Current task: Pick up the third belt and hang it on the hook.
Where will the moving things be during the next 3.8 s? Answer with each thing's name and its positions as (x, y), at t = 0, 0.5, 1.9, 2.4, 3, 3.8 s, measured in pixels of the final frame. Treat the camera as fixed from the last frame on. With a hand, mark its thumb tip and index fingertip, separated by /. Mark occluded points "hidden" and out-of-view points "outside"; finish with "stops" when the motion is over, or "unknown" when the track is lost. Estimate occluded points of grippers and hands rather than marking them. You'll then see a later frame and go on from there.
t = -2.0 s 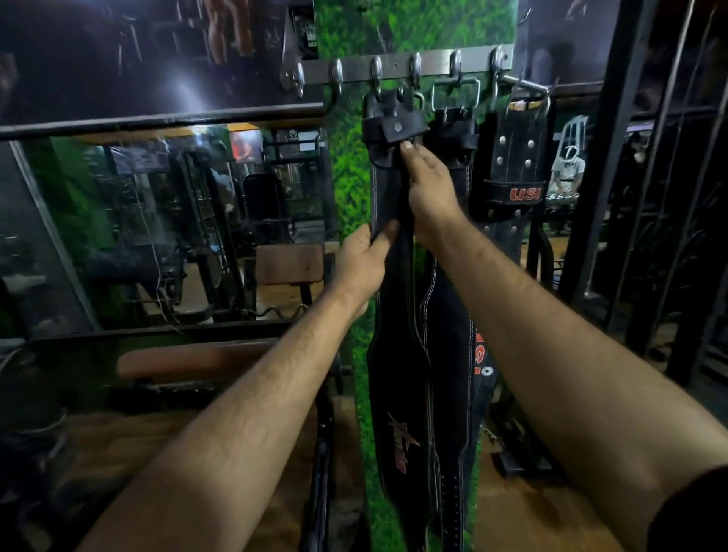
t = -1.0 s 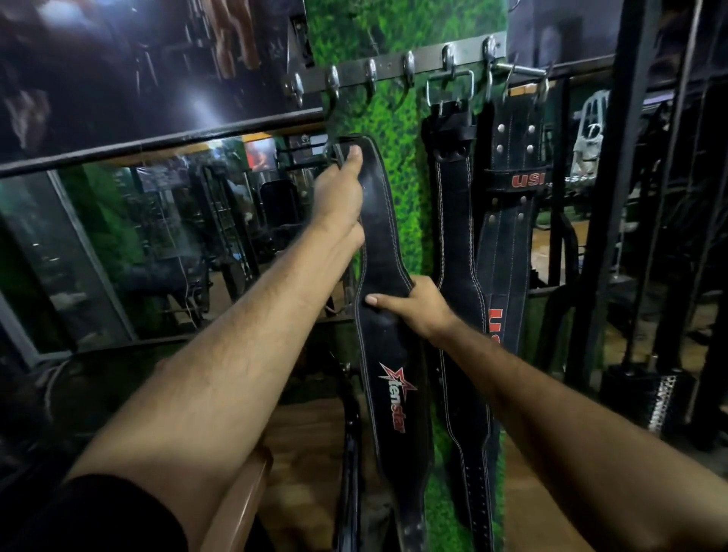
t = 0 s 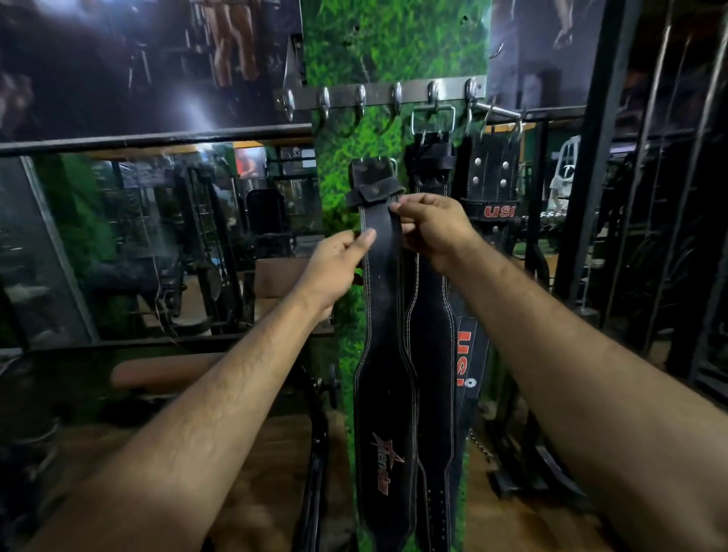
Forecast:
black leather belt with red star logo: (384, 401) (384, 395) (412, 366) (398, 363) (405, 368) (405, 390)
left hand: (377, 224)/(370, 252) (375, 164)/(378, 175) (388, 107)/(374, 108) (388, 143)/(381, 152) (389, 235)/(396, 217) (392, 331)/(388, 338)
right hand: (390, 210)/(399, 207) (393, 184)/(395, 183) (397, 117)/(402, 122) (398, 178)/(420, 164) (399, 234)/(401, 230) (399, 332)/(400, 320)

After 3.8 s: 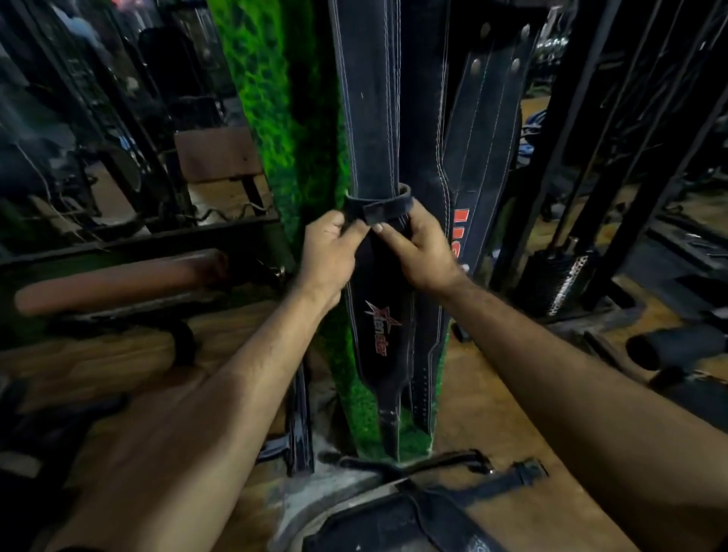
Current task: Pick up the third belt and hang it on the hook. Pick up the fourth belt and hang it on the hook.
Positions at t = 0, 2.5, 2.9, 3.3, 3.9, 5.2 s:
black leather belt with red star logo: (380, 279) (391, 399) stops
black Iron Blast belt: (358, 524) (366, 501) (400, 490) (393, 494) outside hidden
left hand: (364, 221)/(361, 234) (386, 493)/(389, 493) (394, 492)/(392, 482) (394, 466)/(392, 465) (390, 458)/(384, 478) (300, 379)/(320, 341)
right hand: (375, 222)/(375, 203) (403, 479)/(407, 482) (415, 476)/(416, 482) (417, 468)/(410, 476) (422, 468)/(410, 477) (276, 309)/(275, 326)

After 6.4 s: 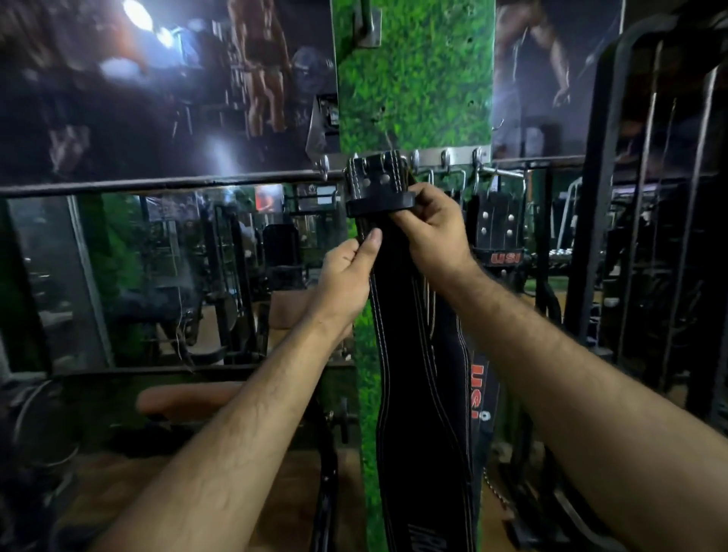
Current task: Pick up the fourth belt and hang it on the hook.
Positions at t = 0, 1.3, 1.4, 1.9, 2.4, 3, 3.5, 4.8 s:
black Iron Blast belt: (421, 450) (403, 444) (403, 442) (393, 452) (386, 414) (369, 426) (368, 505) (408, 389)
left hand: (382, 224)/(382, 259) (413, 387)/(398, 374) (410, 335)/(391, 330) (376, 250)/(384, 253) (365, 211)/(348, 218) (347, 245)/(353, 249) (377, 296)/(382, 306) (368, 177)/(378, 186)
right hand: (388, 211)/(395, 207) (425, 226)/(429, 226) (416, 232)/(419, 229) (372, 379)/(376, 369) (362, 335)/(362, 329) (384, 349)/(383, 360) (404, 252)/(399, 285) (398, 176)/(402, 192)

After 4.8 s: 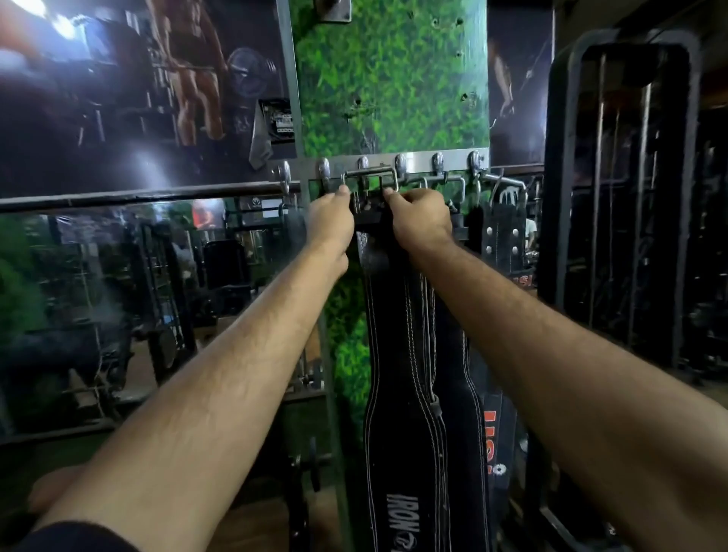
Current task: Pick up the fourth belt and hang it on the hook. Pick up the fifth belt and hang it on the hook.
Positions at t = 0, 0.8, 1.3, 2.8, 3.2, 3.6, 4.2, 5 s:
black Iron Blast belt: (404, 444) (408, 459) (394, 476) (429, 529) stops
left hand: (345, 186)/(356, 198) (377, 288)/(385, 290) (381, 421)/(380, 415) outside outside outside outside outside
right hand: (386, 185)/(389, 205) (377, 310)/(385, 324) (386, 432)/(386, 428) outside outside outside outside outside

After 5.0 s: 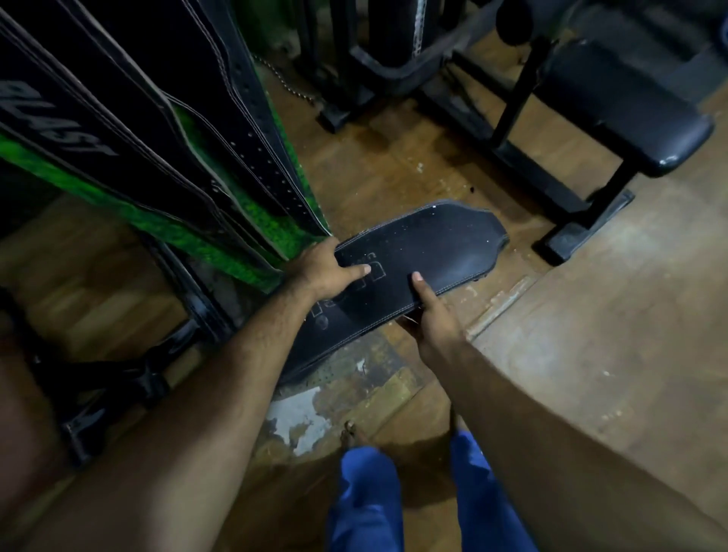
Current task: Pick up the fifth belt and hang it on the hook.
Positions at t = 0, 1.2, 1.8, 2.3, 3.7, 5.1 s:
wide black USI belt with double loops: (370, 279) (141, 440) outside outside outside outside

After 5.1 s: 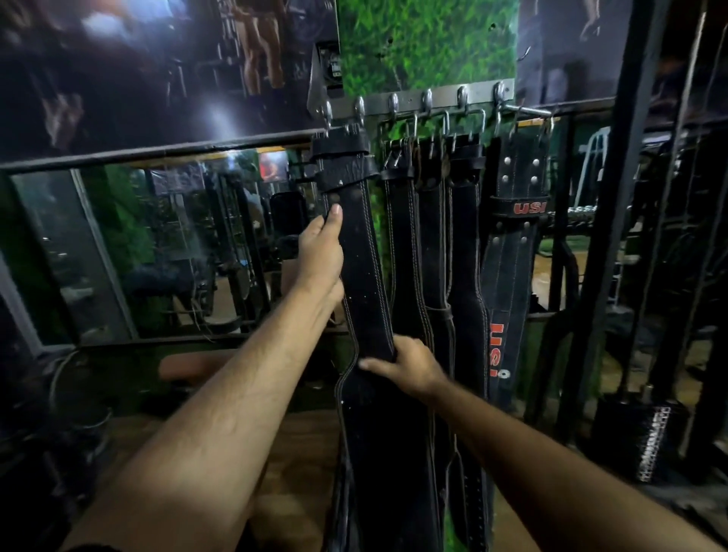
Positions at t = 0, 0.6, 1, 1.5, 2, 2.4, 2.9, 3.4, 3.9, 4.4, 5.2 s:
wide black USI belt with double loops: (387, 438) (388, 433) (389, 459) (369, 498) (375, 449) (383, 410) (350, 396) (354, 366) (377, 364) (380, 384) (382, 387)
left hand: (340, 197)/(338, 211) (322, 214)/(333, 227) (325, 233)/(338, 245) (356, 269)/(363, 265) (340, 199)/(351, 211) (339, 179)/(345, 184) (342, 165)/(348, 172) (343, 114)/(348, 136) (351, 158)/(361, 176) (382, 269)/(369, 287) (375, 472)/(370, 461)
right hand: (358, 362)/(369, 352) (364, 386)/(375, 376) (368, 323)/(375, 338) (375, 244)/(379, 238) (360, 202)/(370, 216) (359, 181)/(381, 185) (364, 179)/(366, 183) (370, 122)/(376, 139) (372, 176)/(385, 174) (372, 298)/(377, 307) (383, 483)/(389, 471)

